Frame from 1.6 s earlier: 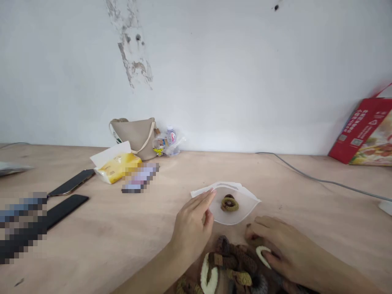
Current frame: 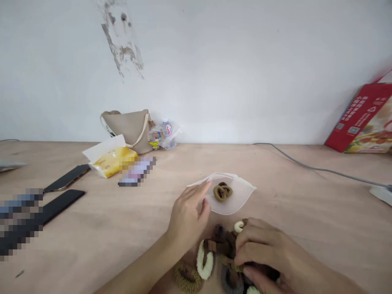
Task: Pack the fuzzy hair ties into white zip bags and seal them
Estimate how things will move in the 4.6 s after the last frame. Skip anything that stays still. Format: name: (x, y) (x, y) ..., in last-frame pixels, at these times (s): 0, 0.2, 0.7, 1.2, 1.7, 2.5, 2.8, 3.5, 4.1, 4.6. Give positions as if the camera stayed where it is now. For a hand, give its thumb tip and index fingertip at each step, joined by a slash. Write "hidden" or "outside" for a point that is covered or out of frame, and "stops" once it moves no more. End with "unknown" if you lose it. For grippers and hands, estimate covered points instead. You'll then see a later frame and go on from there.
white zip bag: (225, 194) (225, 195) (226, 197) (226, 197) (228, 197) (231, 198) (231, 198) (229, 201) (229, 199) (218, 198)
olive fuzzy hair tie: (233, 264) (236, 262) (221, 197) (221, 197) hidden hidden hidden hidden hidden hidden
olive fuzzy hair tie: (187, 278) (187, 278) (187, 278) (186, 282) (222, 200) stops
thick cream hair tie: (205, 259) (205, 259) (205, 259) (205, 259) (205, 259) (205, 259) (205, 259) (205, 259) (209, 246) (216, 207)
gray-brown hair tie: hidden hidden hidden (281, 266) (281, 266) (281, 266) (281, 266) (237, 199) (234, 200) (234, 200)
left hand: (203, 198)/(214, 181) (203, 198)/(214, 182) (203, 199)/(215, 182) (201, 200)/(217, 183) (202, 199)/(218, 183) (203, 200)/(220, 185) (204, 200)/(220, 187) (203, 201)/(220, 184) stops
right hand: (247, 266)/(240, 276) (240, 272)/(231, 272) (244, 236)/(231, 225) (179, 278)/(197, 290) (267, 232)/(254, 233) (285, 223)/(284, 224) (299, 263)/(287, 253) (260, 221)/(247, 219) (217, 254)/(212, 253) (238, 208)/(225, 201)

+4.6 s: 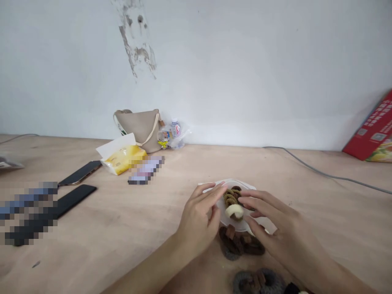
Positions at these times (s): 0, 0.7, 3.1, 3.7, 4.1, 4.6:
white zip bag: (232, 202) (240, 202) (244, 207) stops
dark brown hair tie: (231, 243) (228, 239) (228, 205) stops
gray fuzzy hair tie: (245, 283) (245, 283) hidden (252, 256) (256, 269) (252, 253)
right hand: (253, 213)/(239, 205) (240, 245)/(225, 234) unknown

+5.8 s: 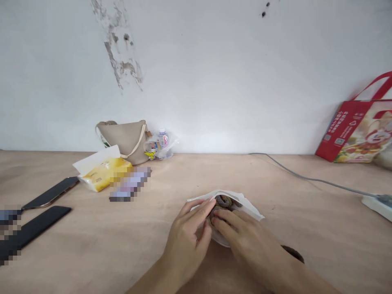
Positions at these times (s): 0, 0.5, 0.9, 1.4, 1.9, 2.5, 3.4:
thin cream hair tie: (252, 237) (252, 237) (252, 237) (244, 249) (246, 245) stops
brown fuzzy hair tie: (293, 254) (288, 255) (274, 257) (264, 263) (262, 252) (262, 252) (262, 261)
black fuzzy hair tie: hidden (292, 273) (292, 273) (292, 273) (292, 273) (286, 249) (227, 214)
left hand: (203, 219)/(218, 201) (202, 216)/(217, 200) (197, 212)/(208, 193) (190, 209)/(202, 189) (193, 210)/(205, 191) (198, 216)/(215, 196) (197, 218)/(215, 196)
right hand: (227, 233)/(211, 229) (315, 274)/(292, 262) outside/(263, 258) (263, 293)/(243, 250) unknown

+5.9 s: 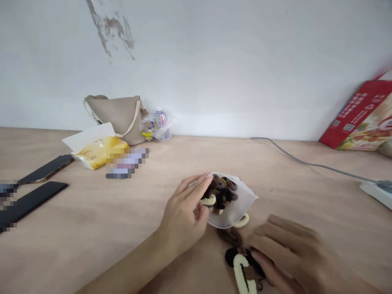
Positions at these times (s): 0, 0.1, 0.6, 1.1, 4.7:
white zip bag: (228, 201) (228, 200) (226, 202) (226, 199) (226, 219)
black fuzzy hair tie: (256, 263) (259, 257) (225, 196) (225, 196) hidden
left hand: (198, 201)/(215, 176) (199, 200)/(214, 176) (198, 201)/(215, 176) (197, 203)/(214, 177) (190, 187)/(193, 195)
right hand: (255, 248)/(250, 254) (267, 268)/(259, 268) (249, 249)/(238, 252) unknown

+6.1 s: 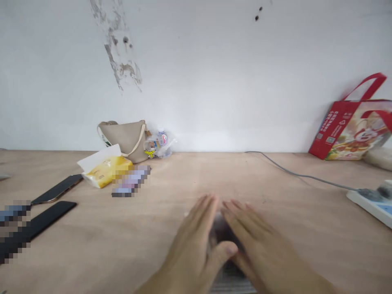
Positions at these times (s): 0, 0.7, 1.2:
left hand: (223, 243)/(214, 198) (231, 247)/(216, 209) (211, 269)/(199, 217)
right hand: (232, 242)/(222, 215) (219, 268)/(214, 215) (233, 273)/(236, 213)

